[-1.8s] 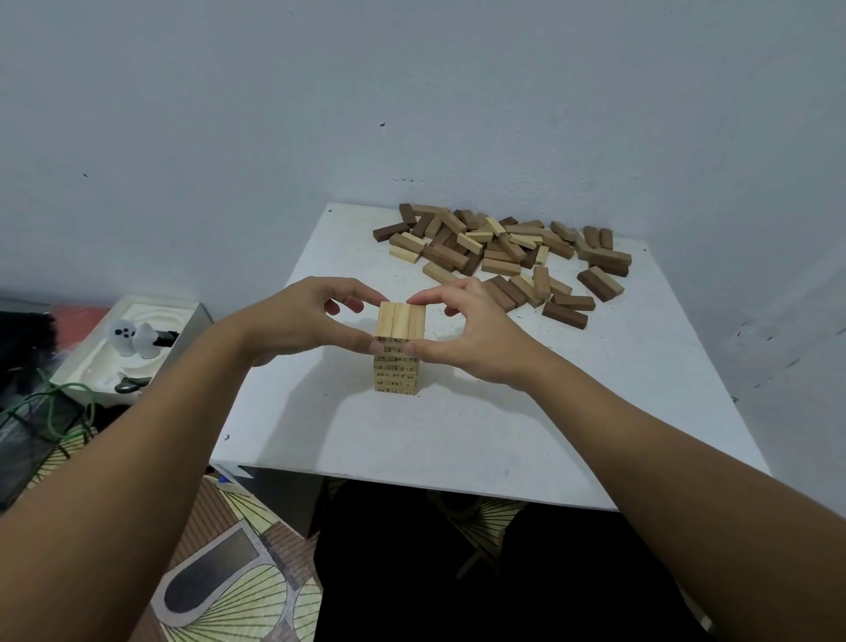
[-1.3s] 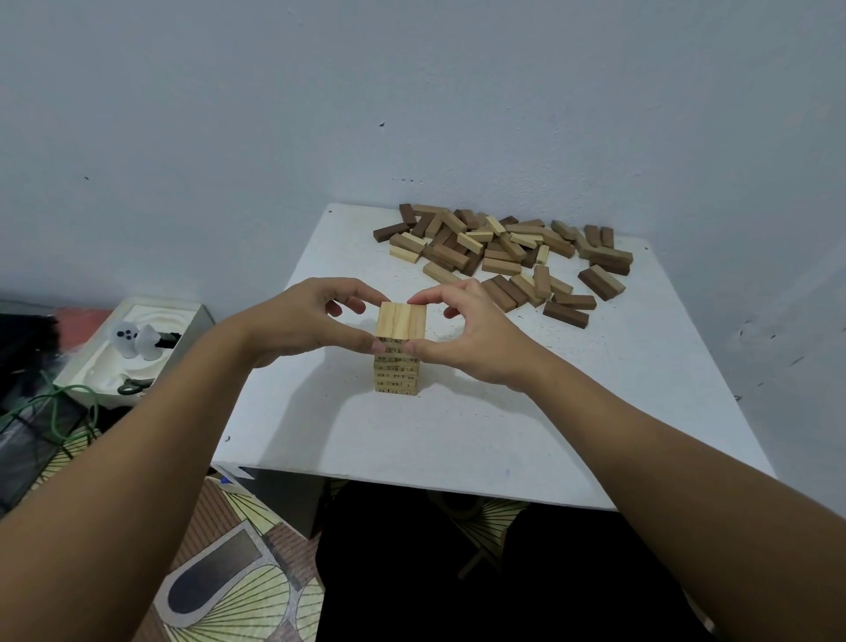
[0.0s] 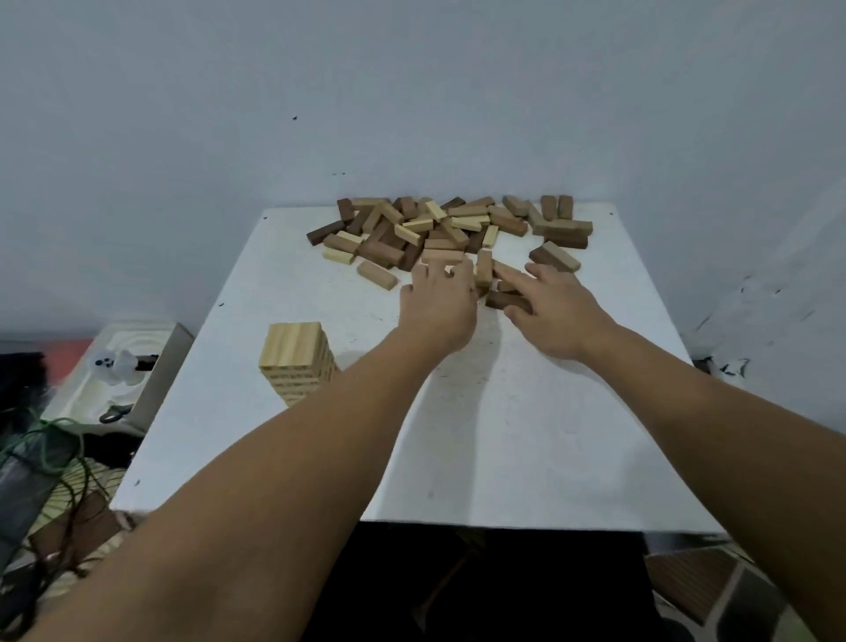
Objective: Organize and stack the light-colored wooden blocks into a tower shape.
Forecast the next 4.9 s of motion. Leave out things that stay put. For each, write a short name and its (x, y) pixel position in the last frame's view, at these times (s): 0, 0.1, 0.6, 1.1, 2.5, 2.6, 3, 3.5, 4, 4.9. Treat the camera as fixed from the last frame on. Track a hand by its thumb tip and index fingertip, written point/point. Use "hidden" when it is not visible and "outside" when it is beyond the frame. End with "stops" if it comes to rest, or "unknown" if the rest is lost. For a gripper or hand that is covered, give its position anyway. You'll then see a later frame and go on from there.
light wooden block: (467, 224) (467, 224) (467, 224) (467, 224) (472, 233) (474, 237) (501, 264) (516, 347) (502, 373) (499, 369)
light wooden block: (490, 237) (490, 237) (490, 237) (491, 235) (488, 285) (489, 284) (491, 292) (486, 351) (484, 370) (484, 369)
dark brown wooden block: (506, 302) (506, 302) (512, 298) (529, 311) stops
left hand: (468, 290)/(465, 265) (470, 291)/(469, 272) (470, 292)/(462, 269) (470, 286)/(461, 267) (478, 287)/(481, 276) (480, 288)/(482, 276) (483, 294)/(485, 287) (467, 357)/(477, 349) (493, 390)/(478, 348) (481, 384)/(471, 341)
right hand: (510, 305)/(501, 271) (513, 297)/(500, 267) (513, 274)/(510, 276) (486, 251)/(487, 250) (478, 229)/(481, 233) (481, 227)/(484, 238) (510, 262)/(508, 263) (524, 353)/(522, 349) (518, 361)/(512, 359) (500, 388)/(502, 347)

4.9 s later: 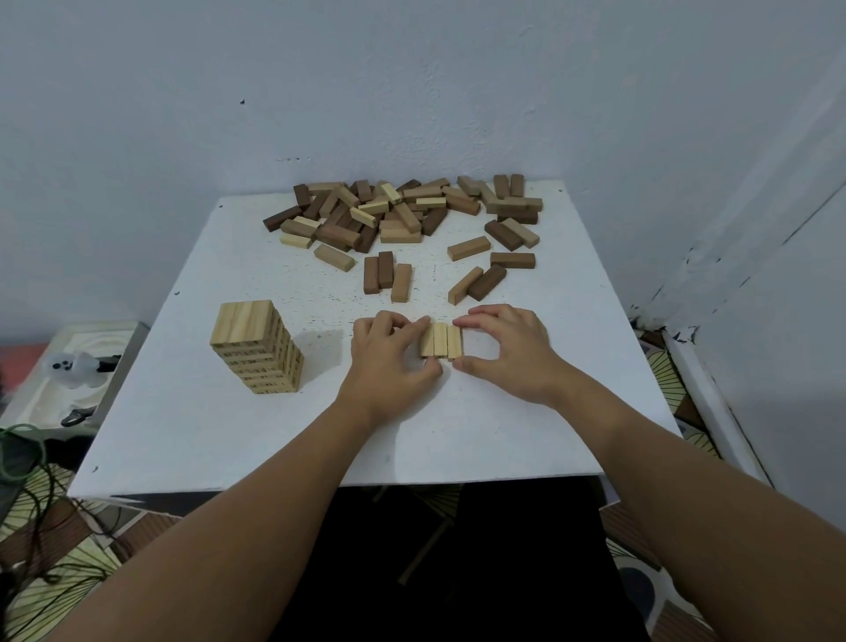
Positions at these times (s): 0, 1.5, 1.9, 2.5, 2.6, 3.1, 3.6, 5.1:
light wooden block: (455, 340) (462, 346) (452, 350) (444, 358) (445, 357) (442, 358) (441, 358) (258, 299)
light wooden block: (440, 340) (449, 342) (443, 343) (440, 346) (442, 346) (440, 346) (440, 346) (256, 283)
light wooden block: (427, 340) (435, 338) (434, 336) (436, 334) (438, 334) (437, 334) (438, 334) (256, 267)
left hand: (435, 353)/(426, 314) (450, 369)/(438, 329) (456, 361)/(430, 333) (436, 365)/(420, 321) (436, 363)/(422, 325) (438, 364)/(420, 315) (436, 368)/(424, 323) (244, 316)/(248, 258)
right hand: (454, 356)/(455, 318) (452, 343)/(459, 317) (462, 345)/(457, 330) (459, 366)/(462, 344) (459, 365)/(460, 345) (458, 364)/(465, 351) (460, 362)/(460, 306) (282, 312)/(275, 258)

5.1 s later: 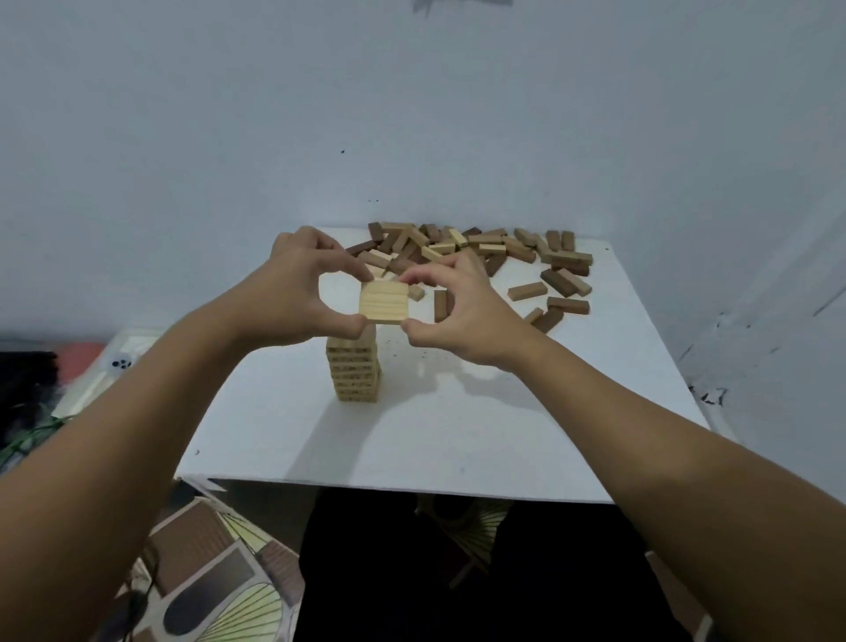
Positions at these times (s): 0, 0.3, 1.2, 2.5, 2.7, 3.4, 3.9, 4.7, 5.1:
light wooden block: (383, 314) (352, 332) stops
light wooden block: (383, 300) (354, 320) stops
light wooden block: (385, 287) (356, 309) stops
left hand: (371, 326)/(377, 279) (337, 342)/(350, 303) (332, 351)/(344, 305) (297, 271)/(343, 285) (300, 274)/(343, 287) (303, 277)/(347, 288) (307, 280)/(347, 291) (416, 233)/(406, 203) (458, 279)/(446, 273)
right hand: (401, 326)/(397, 282) (371, 344)/(369, 305) (368, 346)/(366, 309) (386, 301)/(356, 310) (382, 303)/(358, 308) (381, 304)/(358, 302) (375, 301)/(371, 293) (473, 292)/(472, 274) (511, 298)/(512, 270)

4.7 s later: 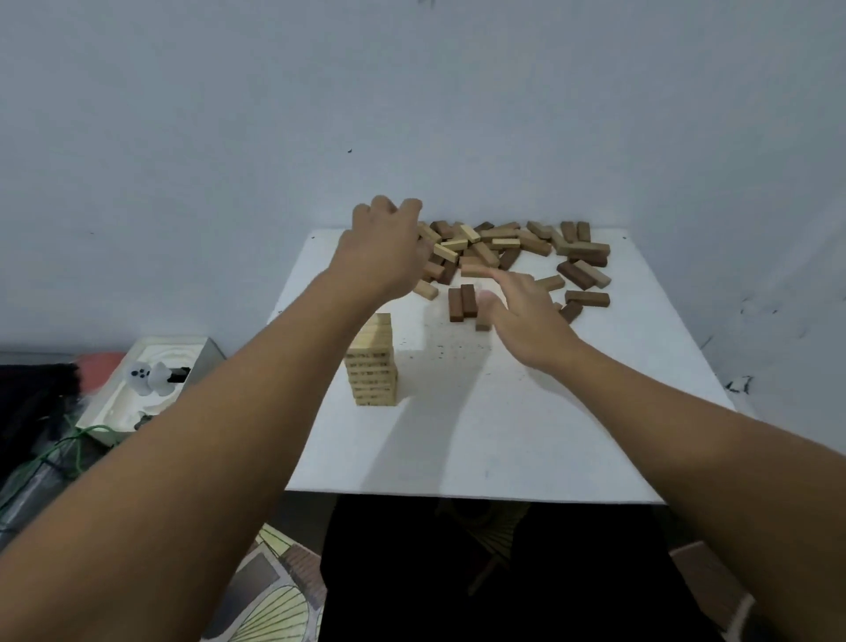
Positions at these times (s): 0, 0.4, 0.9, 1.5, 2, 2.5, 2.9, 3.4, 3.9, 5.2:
light wooden block: (469, 233) (469, 233) (469, 233) (472, 233) (508, 250) (547, 358) (537, 377) (529, 390) (529, 390) (534, 322)
light wooden block: (455, 245) (455, 245) (455, 245) (452, 253) (479, 255) (518, 348) (513, 375) (519, 391) (518, 389) (521, 322)
light wooden block: (446, 253) hidden hidden hidden hidden hidden hidden (509, 386) (508, 388) (508, 320)
left hand: (426, 233)/(414, 202) (470, 277)/(457, 271) (423, 258)/(451, 249) (453, 252)/(450, 242) (484, 256)/(470, 258) (533, 349)/(509, 350) (517, 375)/(502, 374) (513, 381)/(504, 371) (516, 414)/(507, 363) (517, 345)/(522, 296)
right hand: (487, 290)/(484, 271) (526, 293)/(525, 265) (515, 256)/(492, 231) (478, 241)/(480, 241) (513, 258)/(521, 239) (549, 371)/(561, 347) (551, 395)/(549, 350) (536, 403)/(542, 375) (533, 406)/(535, 359) (521, 349)/(523, 298)

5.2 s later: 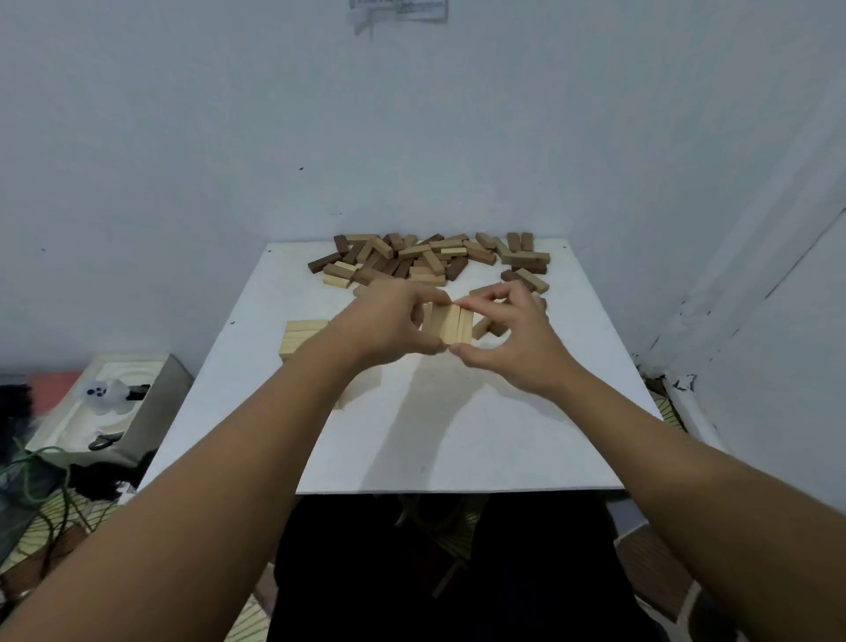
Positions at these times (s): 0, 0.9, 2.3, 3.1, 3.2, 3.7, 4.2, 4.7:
light wooden block: (465, 324) (318, 323) (318, 331) stops
light wooden block: (451, 324) (304, 324) (304, 332) stops
light wooden block: (436, 322) (290, 325) (289, 333) stops
left hand: (445, 345)/(451, 300) (297, 342)/(302, 308) (286, 358)/(296, 321) (288, 354)/(302, 319) (290, 355)/(303, 320) (283, 235)/(283, 243) (435, 257)/(428, 242) (387, 268)/(396, 261)
right hand: (449, 348)/(451, 301) (305, 343)/(307, 305) (308, 355)/(311, 315) (305, 353)/(308, 314) (305, 354)/(308, 314) (386, 287)/(389, 269) (467, 287)/(473, 258) (456, 266)/(454, 245)

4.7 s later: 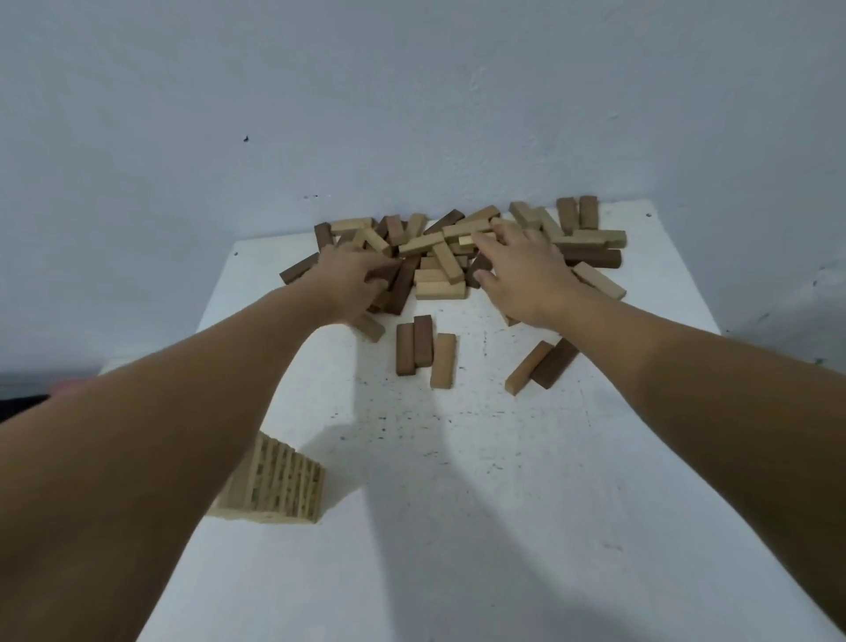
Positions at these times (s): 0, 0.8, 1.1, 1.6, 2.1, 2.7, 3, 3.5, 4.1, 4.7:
light wooden block: (473, 241) (401, 271) (384, 289) (386, 288) (386, 288) (386, 287) (387, 279) (436, 346) (510, 507) (506, 521)
light wooden block: (319, 301) (324, 304) (322, 313) (324, 312) (334, 276) hidden hidden hidden hidden (480, 525)
light wooden block: (329, 274) (329, 274) (329, 274) (329, 274) (327, 277) (324, 280) (308, 262) (337, 296) (471, 483) (461, 500)
left hand: (380, 278)/(395, 261) (316, 298)/(318, 284) (320, 313)/(313, 303) (321, 323)/(310, 311) (330, 279)/(342, 268) (320, 288)/(318, 279) (304, 271)/(302, 268) (325, 308)/(321, 297) (478, 497)/(458, 489) (453, 501)/(438, 523)
right hand: (479, 269)/(477, 233) (409, 276)/(403, 263) (389, 296)/(387, 284) (392, 295)/(391, 283) (391, 297)/(390, 283) (390, 299)/(387, 282) (389, 293)/(389, 277) (429, 363)/(441, 347) (499, 535)/(523, 468) (495, 549)/(508, 489)

